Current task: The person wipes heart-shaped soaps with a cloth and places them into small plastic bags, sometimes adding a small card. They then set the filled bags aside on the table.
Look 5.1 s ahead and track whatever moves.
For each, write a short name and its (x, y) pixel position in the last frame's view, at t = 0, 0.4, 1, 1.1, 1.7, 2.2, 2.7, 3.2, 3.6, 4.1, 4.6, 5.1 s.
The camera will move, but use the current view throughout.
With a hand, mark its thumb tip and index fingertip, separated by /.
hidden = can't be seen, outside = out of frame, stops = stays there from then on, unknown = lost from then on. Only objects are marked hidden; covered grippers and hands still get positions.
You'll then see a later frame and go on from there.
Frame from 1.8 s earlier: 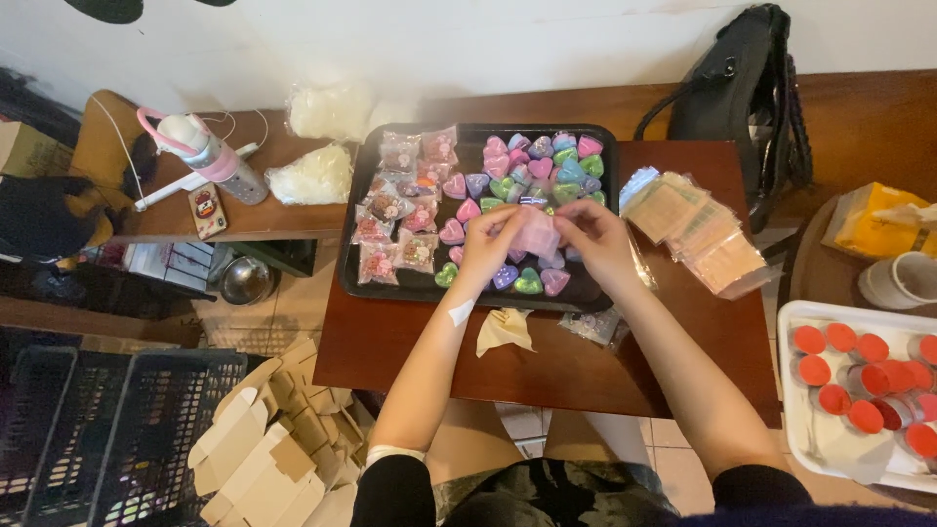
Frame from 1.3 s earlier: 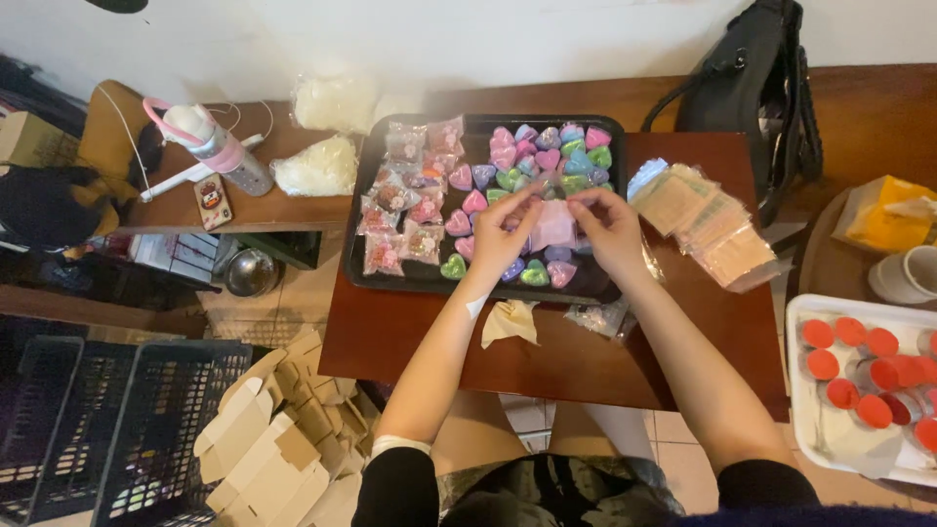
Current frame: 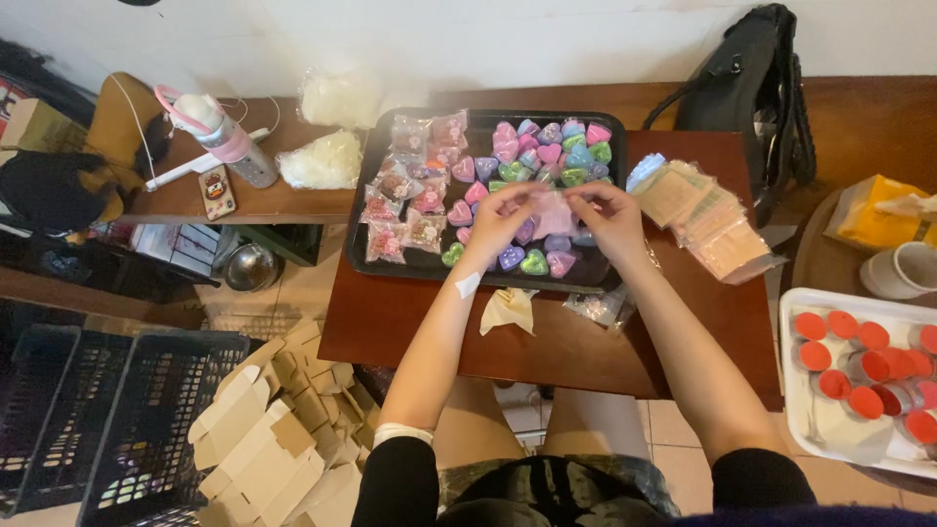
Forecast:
pink printed plastic bag: (552, 214) (558, 210) (401, 186) (394, 190) (393, 234) stops
magenta and blue heart soap: hidden hidden (538, 212) (538, 212) (538, 212) (538, 212) (545, 204) (532, 195) (534, 197) (539, 193) (565, 192) (562, 184)
left hand: (536, 205)/(543, 187) (538, 203)/(536, 171) (429, 170)/(427, 160) (401, 179)/(398, 183) (479, 197)/(458, 187) (527, 199)/(519, 184) (536, 198)/(531, 178) (550, 206)/(535, 168) (550, 211)/(539, 174) (555, 197)/(537, 158) (574, 206)/(579, 158) (572, 199)/(573, 149)
right hand: (572, 200)/(567, 194) (574, 196)/(581, 177) (573, 200)/(574, 186) (573, 201)/(582, 175) (575, 209)/(577, 195) (578, 200)/(580, 185) (603, 184)/(605, 173) (584, 182)/(584, 169) (592, 183)/(594, 167) (658, 178)/(674, 154) (676, 182)/(699, 160) (664, 180)/(672, 181)

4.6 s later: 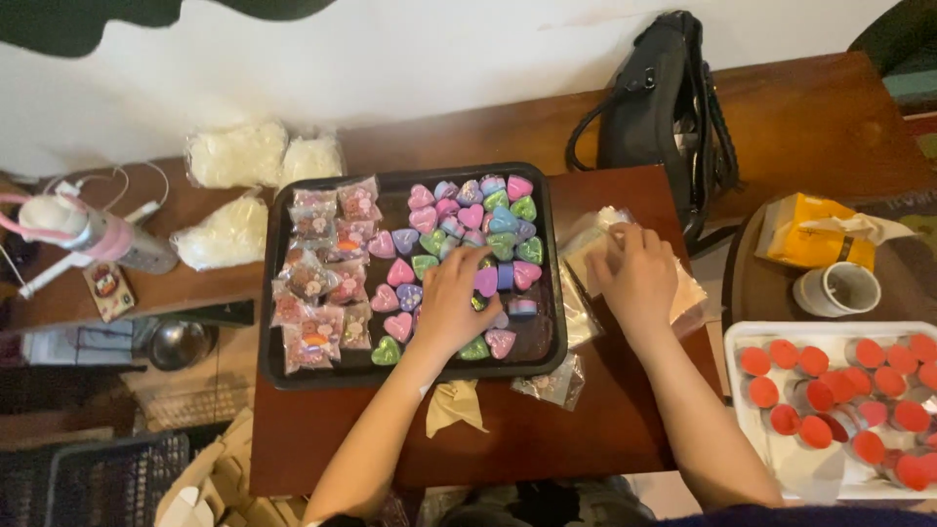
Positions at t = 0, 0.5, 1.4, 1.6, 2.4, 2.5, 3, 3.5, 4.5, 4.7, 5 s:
pink printed plastic bag: hidden hidden (597, 229) (549, 219) (433, 296) (435, 297) (446, 305) (457, 311) (444, 311) stops
magenta and blue heart soap: (485, 280) (480, 272) hidden hidden (470, 265) (473, 262) (461, 263) (471, 266) (460, 269) stops
left hand: (496, 298)/(492, 249) (492, 293)/(484, 241) (559, 235)/(563, 236) (514, 219)/(519, 207) (421, 275)/(398, 228) (423, 275)/(403, 229) (445, 283)/(442, 254) (458, 295)/(447, 272) (440, 278)/(437, 265) (445, 282)/(440, 265) (446, 283)/(439, 261)
right hand: (597, 253)/(616, 231) (584, 257)/(593, 254) (613, 236)/(593, 244) (593, 245)/(598, 240) (464, 282)/(462, 245) (474, 268)/(472, 245) (476, 260)/(460, 248) (483, 254)/(474, 250) (475, 258)/(468, 261) (474, 256)/(470, 262) (470, 264)/(463, 265)

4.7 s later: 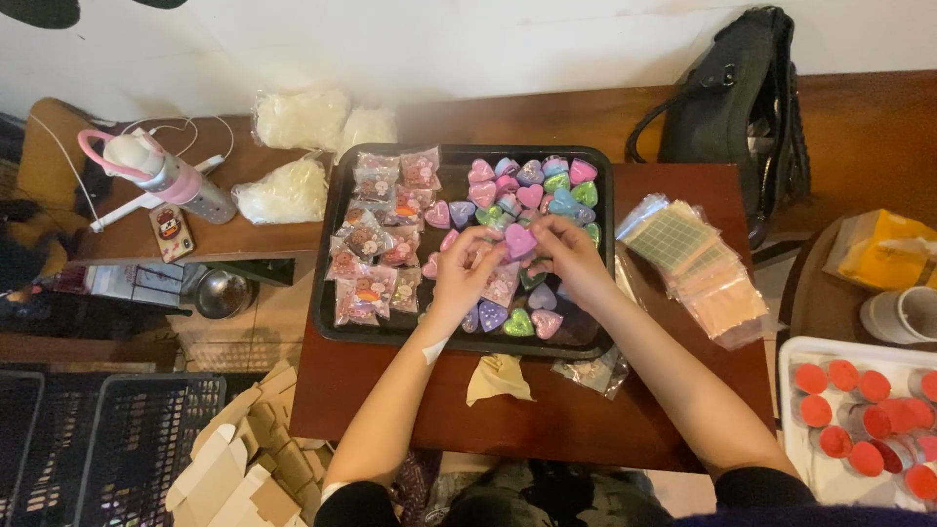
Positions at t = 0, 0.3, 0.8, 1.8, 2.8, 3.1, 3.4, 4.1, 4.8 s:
magenta and blue heart soap: (518, 242) (514, 245) (517, 241) (520, 240) (512, 263) (505, 265) (498, 264) (511, 277) (511, 278)
left hand: (502, 252)/(499, 236) (503, 254)/(498, 231) (502, 254)/(488, 216) (500, 254)/(482, 221) (499, 252)/(488, 227) (493, 246)/(484, 222) (489, 244)/(492, 231) (490, 248)/(495, 239) (498, 261)/(501, 249)
right hand: (536, 228)/(529, 235) (531, 236)/(522, 237) (535, 232)/(531, 238) (543, 225)/(540, 236) (525, 251)/(524, 251) (522, 251)/(510, 248) (513, 263)/(506, 247) (522, 257)/(519, 232) (535, 267)/(531, 255)

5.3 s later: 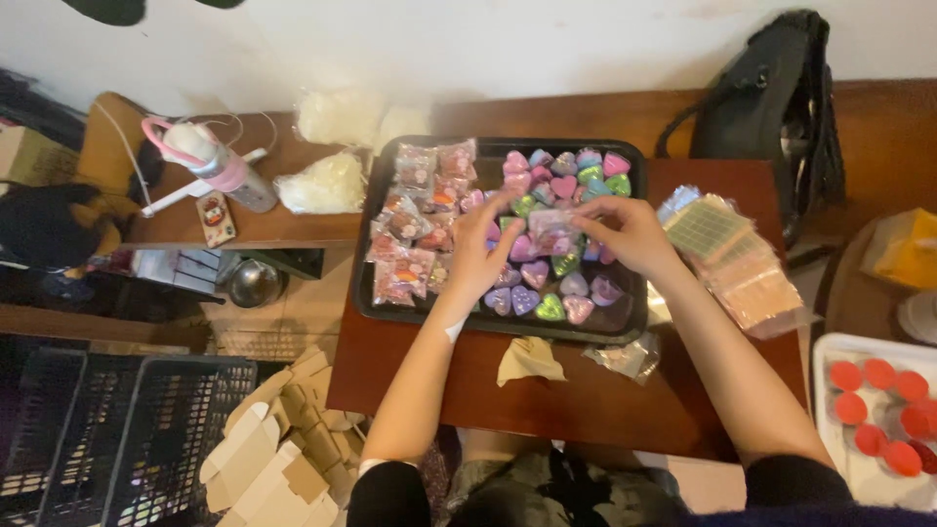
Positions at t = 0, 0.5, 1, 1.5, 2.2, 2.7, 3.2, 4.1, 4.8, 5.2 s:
pink printed plastic bag: (553, 230) (436, 189) (444, 187) stops
magenta and blue heart soap: (553, 233) (436, 192) (444, 188) stops
beige wiping cloth: (530, 360) (530, 360) (530, 360) (530, 360) (530, 360) (530, 360) (530, 360) (551, 285) (574, 267) (582, 256)
green and blue glitter heart soap: hidden (589, 248) (589, 248) (589, 248) (589, 248) (589, 248) (597, 246) (539, 226) (545, 264) (563, 270)
left hand: (524, 232)/(525, 206) (412, 206)/(409, 182) (494, 226)/(495, 215) (519, 244)/(516, 234) (539, 268)/(541, 253) (548, 272)/(553, 259) (554, 272)/(563, 251) (542, 247)/(537, 214) (562, 282)/(559, 265) (565, 288)/(564, 270)
right hand: (575, 229)/(573, 224) (456, 169)/(456, 165) (556, 216)/(556, 202) (592, 257)/(589, 231) (603, 311)/(600, 278) (594, 269)/(597, 243) (595, 261)/(599, 236) (577, 273)/(572, 255) (571, 291)/(566, 251) (584, 283)/(577, 277)

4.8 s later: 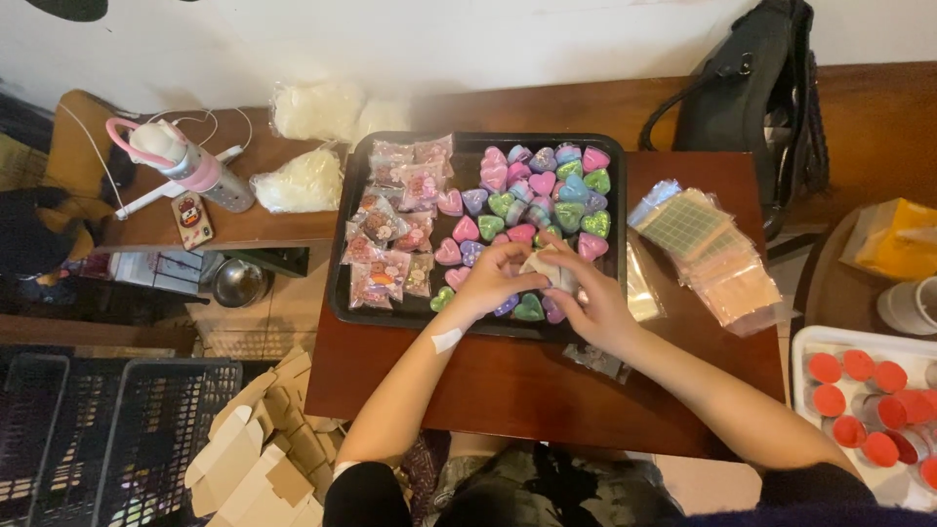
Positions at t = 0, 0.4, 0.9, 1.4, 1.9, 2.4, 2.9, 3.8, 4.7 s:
beige wiping cloth: (550, 269) (560, 258) (565, 262) (576, 260) (594, 276) (587, 274) (579, 271) (554, 253) (566, 269)
green and blue glitter heart soap: (524, 265) (542, 271) (546, 254) (539, 259) (470, 247) (471, 257) stops
green and lavender heart soap: (550, 284) (550, 284) (550, 284) (550, 284) (550, 284) (550, 280) (551, 269) (538, 264) (546, 274)
left hand: (542, 282)/(539, 265) (545, 289)/(544, 271) (553, 282)/(551, 237) (560, 283)/(547, 223) (477, 262)/(473, 208) (495, 264)/(487, 219) (528, 267)/(529, 232) (551, 274)/(546, 231) (552, 289)/(553, 246)
right hand: (547, 294)/(541, 254) (562, 286)/(553, 280) (563, 265)/(560, 227) (578, 255)/(571, 236) (572, 286)/(568, 270) (571, 299)/(540, 284) (567, 284)/(549, 253) (573, 266)/(558, 224) (574, 262)/(553, 234)

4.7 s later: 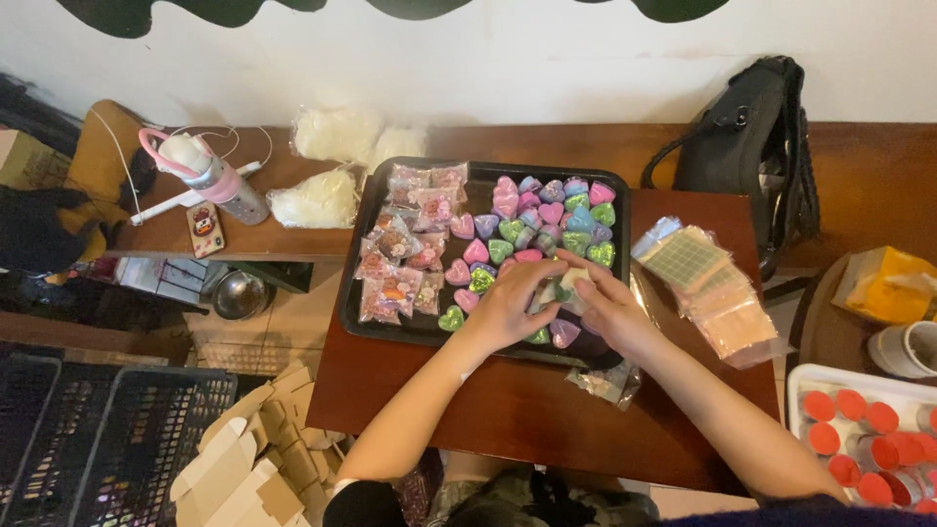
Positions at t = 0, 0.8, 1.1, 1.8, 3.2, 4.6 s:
beige wiping cloth: (571, 288) (579, 286) (582, 287) (608, 265) (581, 287) (578, 285)
green and lavender heart soap: (553, 291) (564, 288) (572, 293) (467, 276) (464, 299) (464, 299)
pinkish purple heart soap: (592, 315) (592, 315) (592, 315) (592, 315) (548, 280) (556, 285)
left hand: (558, 305)/(561, 265) (556, 301)/(562, 258) (566, 313)/(569, 268) (470, 285)/(463, 246) (551, 303)/(552, 259) (557, 302)/(558, 266)
right hand: (579, 281)/(560, 255) (582, 269)/(559, 259) (583, 267)/(564, 255) (614, 247)/(603, 240) (561, 300)/(568, 253) (575, 272)/(553, 267)

